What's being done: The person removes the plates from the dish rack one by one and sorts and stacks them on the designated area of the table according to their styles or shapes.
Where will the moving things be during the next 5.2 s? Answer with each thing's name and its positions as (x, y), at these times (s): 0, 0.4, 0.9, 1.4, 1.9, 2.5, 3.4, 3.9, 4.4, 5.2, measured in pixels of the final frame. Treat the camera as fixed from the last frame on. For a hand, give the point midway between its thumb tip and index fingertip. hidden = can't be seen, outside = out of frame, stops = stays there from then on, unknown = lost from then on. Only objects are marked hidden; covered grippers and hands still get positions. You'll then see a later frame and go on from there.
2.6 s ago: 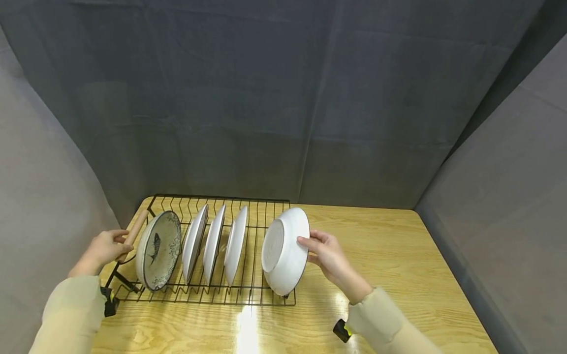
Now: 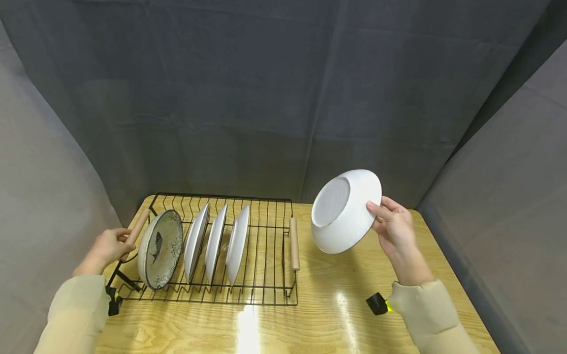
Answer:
deep white plate with black dashed rim: (346, 210) (369, 211) (381, 219) (382, 216) (394, 222) (399, 228) (401, 231) (402, 231) (402, 233) (402, 237)
right hand: (373, 199) (390, 199) (394, 207) (394, 211) (395, 229) (395, 239) (396, 241) (395, 243) (397, 245) (395, 254)

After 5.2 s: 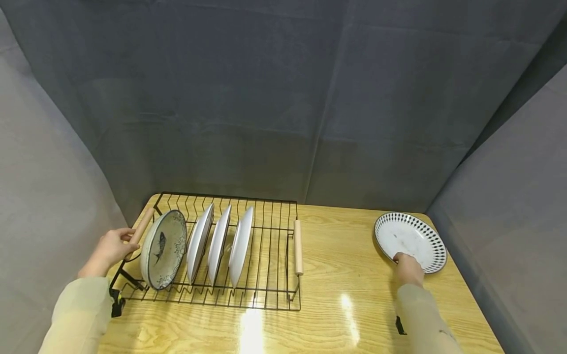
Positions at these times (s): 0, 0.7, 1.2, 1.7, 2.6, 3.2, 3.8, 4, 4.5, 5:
white plate with orange sunburst: (241, 246) (241, 246) (241, 246) (241, 246) (241, 246) (241, 246) (240, 247) (240, 247) (245, 237) (263, 218)
right hand: (402, 259) (400, 258) (389, 222) (342, 204) (263, 216) (251, 230) (251, 231) (251, 231) (258, 221) (279, 203)

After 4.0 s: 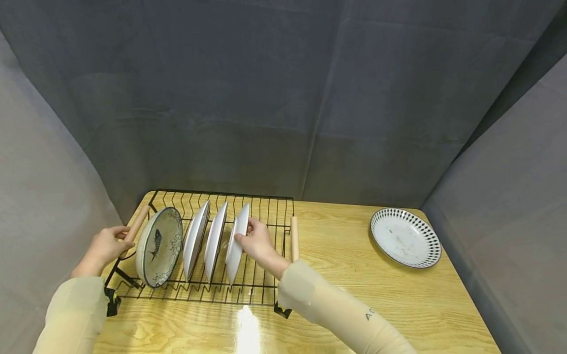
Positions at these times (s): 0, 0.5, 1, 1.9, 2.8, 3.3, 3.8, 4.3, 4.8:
white plate with orange sunburst: (237, 244) (242, 234) (260, 215) (325, 174) (346, 198) (338, 207) (338, 219) (337, 222) (338, 224)
right hand: (248, 228) (255, 218) (276, 200) (344, 168) (359, 199) (351, 214) (343, 229) (339, 235) (340, 237)

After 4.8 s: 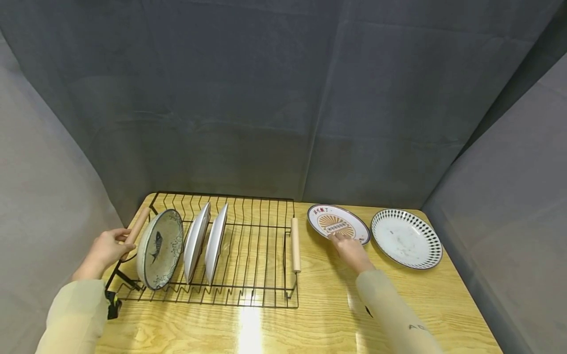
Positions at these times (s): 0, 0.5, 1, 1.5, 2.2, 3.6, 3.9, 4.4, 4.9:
right hand: (341, 238) (340, 240) (338, 246) (337, 247) (334, 250) (323, 209) (298, 206) (256, 215) (231, 224)

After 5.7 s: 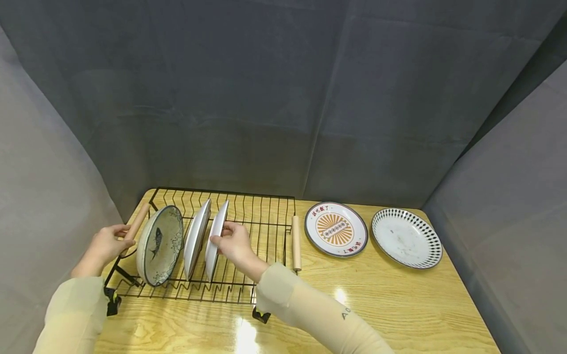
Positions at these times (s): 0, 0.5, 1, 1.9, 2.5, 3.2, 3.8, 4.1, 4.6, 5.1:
white plate with red Chinese characters: (216, 241) (217, 241) (220, 236) (247, 208) (289, 182) (331, 181) (337, 197) (335, 206) (338, 215) (338, 221)
right hand: (224, 231) (224, 231) (232, 222) (267, 196) (311, 176) (345, 181) (349, 203) (346, 212) (346, 226) (345, 233)

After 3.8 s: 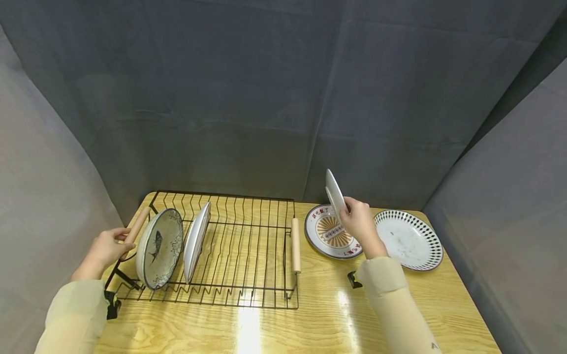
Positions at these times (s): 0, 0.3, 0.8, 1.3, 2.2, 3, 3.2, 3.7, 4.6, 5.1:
white plate with red Chinese characters: (337, 199) (335, 208) (338, 216) (338, 223) (336, 229) stops
right hand: (348, 205) (346, 213) (346, 228) (345, 235) (341, 248) (339, 253) (338, 253) unknown

